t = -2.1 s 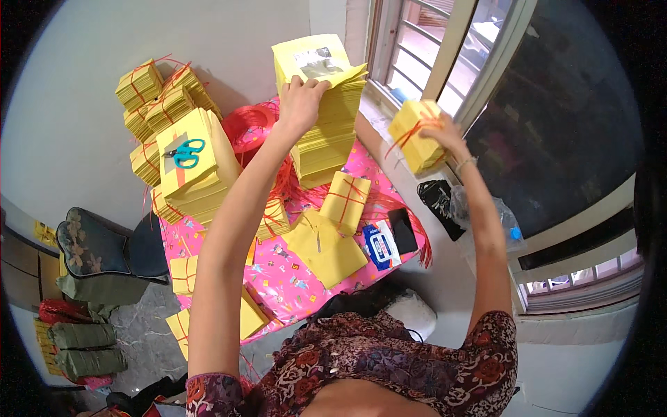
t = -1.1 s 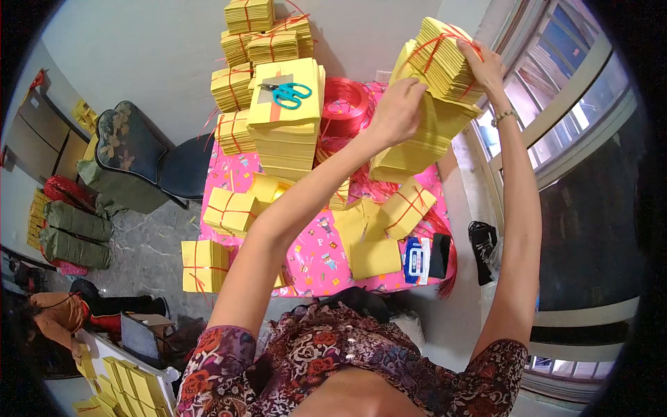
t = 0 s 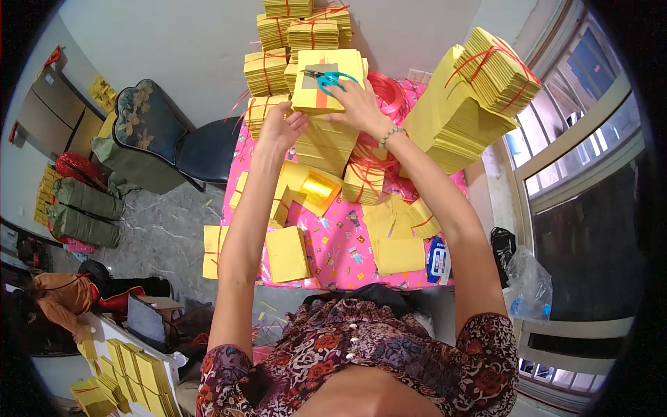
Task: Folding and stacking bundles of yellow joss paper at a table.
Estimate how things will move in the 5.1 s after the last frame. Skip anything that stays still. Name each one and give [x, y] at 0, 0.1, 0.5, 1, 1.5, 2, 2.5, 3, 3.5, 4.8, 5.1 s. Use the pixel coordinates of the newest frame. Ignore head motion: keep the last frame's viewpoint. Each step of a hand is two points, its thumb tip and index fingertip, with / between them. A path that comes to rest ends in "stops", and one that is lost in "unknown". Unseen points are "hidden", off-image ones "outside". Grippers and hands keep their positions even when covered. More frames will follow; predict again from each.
teal-handled scissors: [328, 79] [328, 79] [329, 80] [331, 80] [392, 103] [399, 251] stops
yellow paper stack with silver foil and red stripe: [327, 81] [327, 82] [331, 72] [327, 85] [329, 77] [328, 101] [345, 237] [343, 250] [343, 249] [348, 279] hidden
yellow sheet with silver foil square: hidden hidden hidden hidden hidden hidden [329, 82] [331, 82] [362, 61] [343, 248] [342, 247]
left hand: [288, 101]/[291, 104] [286, 97]/[289, 100] [288, 69]/[299, 86] [315, 84]/[313, 80] [305, 79]/[302, 71] [293, 124]/[291, 105] [327, 259]/[322, 245] [328, 266]/[321, 256] [330, 265]/[322, 255] [320, 257]/[324, 256] [327, 264]/[320, 257]
right hand: [328, 116]/[329, 86] [328, 112]/[330, 88] [336, 82]/[340, 72] [336, 85]/[344, 80] [396, 114]/[398, 108] [403, 262]/[407, 257] [398, 213]/[397, 211] [372, 109]/[362, 100] [410, 70]/[409, 70] [361, 271]/[357, 266] [369, 278]/[363, 269]

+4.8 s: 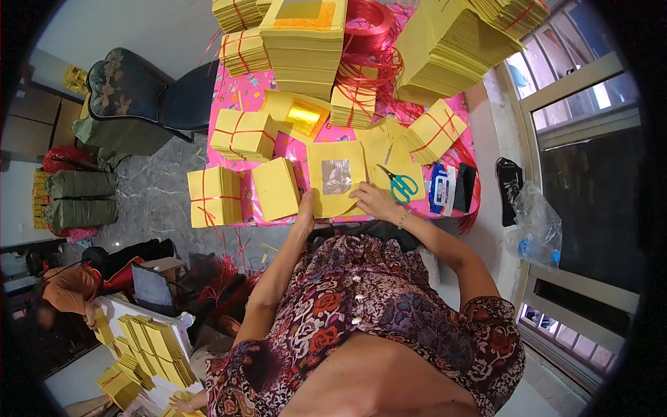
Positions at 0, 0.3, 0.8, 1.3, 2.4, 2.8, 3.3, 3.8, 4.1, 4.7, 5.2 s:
bunch of yellow sheets with gold foil and orange print: [304, 13] [304, 13] [304, 13] outside outside outside outside outside outside outside outside
left hand: [314, 190]/[318, 189] [322, 197]/[314, 190] [324, 199]/[316, 191] [324, 200]/[316, 191] [334, 207]/[310, 188] [291, 84]/[280, 71] outside/[275, 11] [262, 14]/[266, 8] [264, 17]/[267, 11] [239, 5]/outside [264, 18]/[266, 8]
right hand: [358, 203]/[353, 197] [366, 210]/[360, 199] [343, 25]/[345, 12] [336, 13]/[341, 12] [331, 31]/[335, 20] [335, 6]/[340, 8] [328, 19]/[330, 17] [338, 33]/[339, 16] [339, 24]/[342, 18] outside [334, 16]/[337, 18]

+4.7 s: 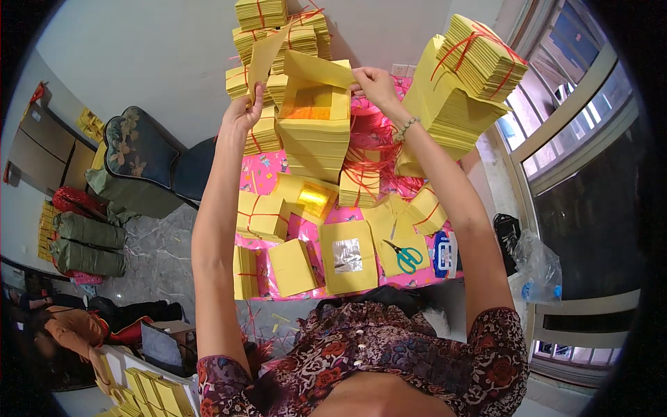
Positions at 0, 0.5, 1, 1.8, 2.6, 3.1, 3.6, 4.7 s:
bunch of yellow sheets with gold foil and orange print: [267, 60] [300, 82] [283, 73] [325, 142] [322, 187] [293, 213] [294, 220] [297, 220]
left hand: [253, 90]/[258, 84] [277, 106]/[278, 95] [269, 108]/[268, 100] [294, 181]/[285, 166] [299, 220]/[293, 214] [286, 251]/[276, 238] [284, 256]/[278, 247] [285, 255]/[278, 246]
right hand: [353, 71]/[348, 74] [339, 106]/[342, 107] [349, 109]/[350, 106] [375, 173]/[375, 167] [363, 214]/[360, 208] [352, 125]/[352, 114] [344, 118]/[343, 107] [356, 82]/[350, 80]

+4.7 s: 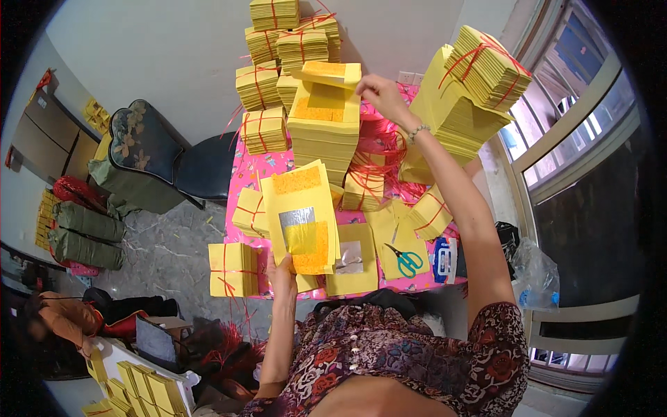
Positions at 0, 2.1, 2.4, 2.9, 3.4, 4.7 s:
bunch of yellow sheets with gold foil and orange print: [301, 219] [304, 217] [282, 180] [301, 95] [323, 101] [250, 162]
left hand: [288, 254]/[281, 245] [290, 252]/[284, 245] [269, 219]/[263, 206] [273, 133]/[270, 122] [300, 123]/[295, 113] [245, 163]/[267, 147]
right hand: [367, 87]/[361, 84] [372, 72]/[371, 72] [362, 114]/[364, 111] [366, 101]/[365, 108] [355, 90]/[343, 102] [354, 119]/[351, 104]

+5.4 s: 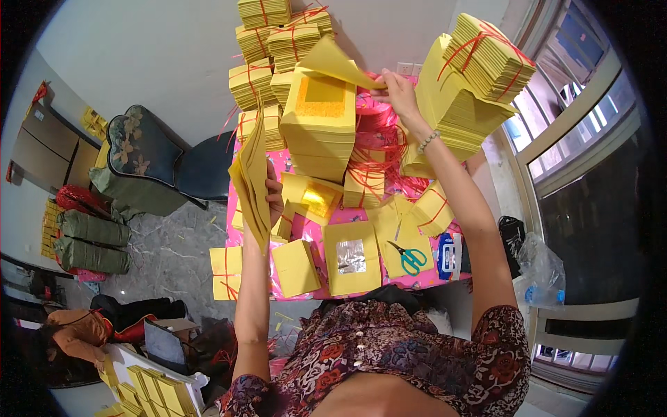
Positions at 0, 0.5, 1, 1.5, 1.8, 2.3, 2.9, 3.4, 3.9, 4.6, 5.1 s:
bunch of yellow sheets with gold foil and orange print: [251, 175] [300, 174] [339, 203] [348, 199] [360, 223] [364, 253] [362, 250] [359, 242] [359, 239] [367, 216] [347, 235]
left hand: [242, 176]/[262, 159] [277, 175]/[287, 167] [313, 199]/[318, 189] [325, 205]/[321, 193] [332, 230]/[289, 212] [335, 250]/[332, 243] [333, 249]/[329, 237] [338, 250]/[336, 242] [337, 247]/[337, 240] [339, 241]/[324, 228] [330, 248]/[334, 231]
right hand: [380, 75]/[376, 82] [373, 124]/[366, 113] [384, 201]/[377, 186] [377, 226]/[379, 211] [396, 230]/[395, 222] [388, 253]/[387, 246] [387, 252]/[386, 240] [378, 247]/[380, 239] [378, 245]/[379, 238] [385, 240]/[384, 233] [372, 282]/[366, 259]

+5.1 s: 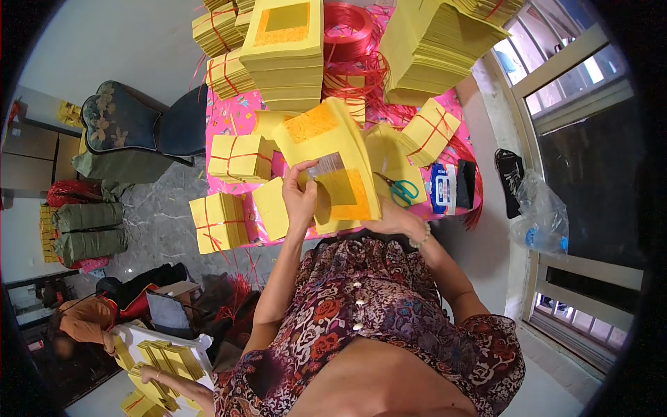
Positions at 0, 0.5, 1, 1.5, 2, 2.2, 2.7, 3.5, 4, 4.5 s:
bunch of yellow sheets with gold foil and orange print: [327, 167] [326, 161] [331, 163] [335, 160] [336, 158] [338, 157] [339, 157] [340, 155] stops
left hand: [310, 183]/[312, 164] [331, 171]/[328, 164] [337, 170]/[338, 167] [327, 163]/[329, 162] [329, 160]/[333, 158] [326, 157]/[328, 155] [350, 166]/[342, 169] [354, 164]/[343, 165] [358, 164]/[343, 162] [361, 164]/[344, 160]
right hand: [358, 217]/[350, 192] [350, 186]/[355, 153] [348, 190]/[359, 157] [370, 172]/[367, 153] [359, 184]/[370, 148] [382, 173]/[388, 139] [349, 199]/[361, 154] [356, 187]/[364, 149] [356, 189]/[365, 149] [361, 185]/[367, 148]

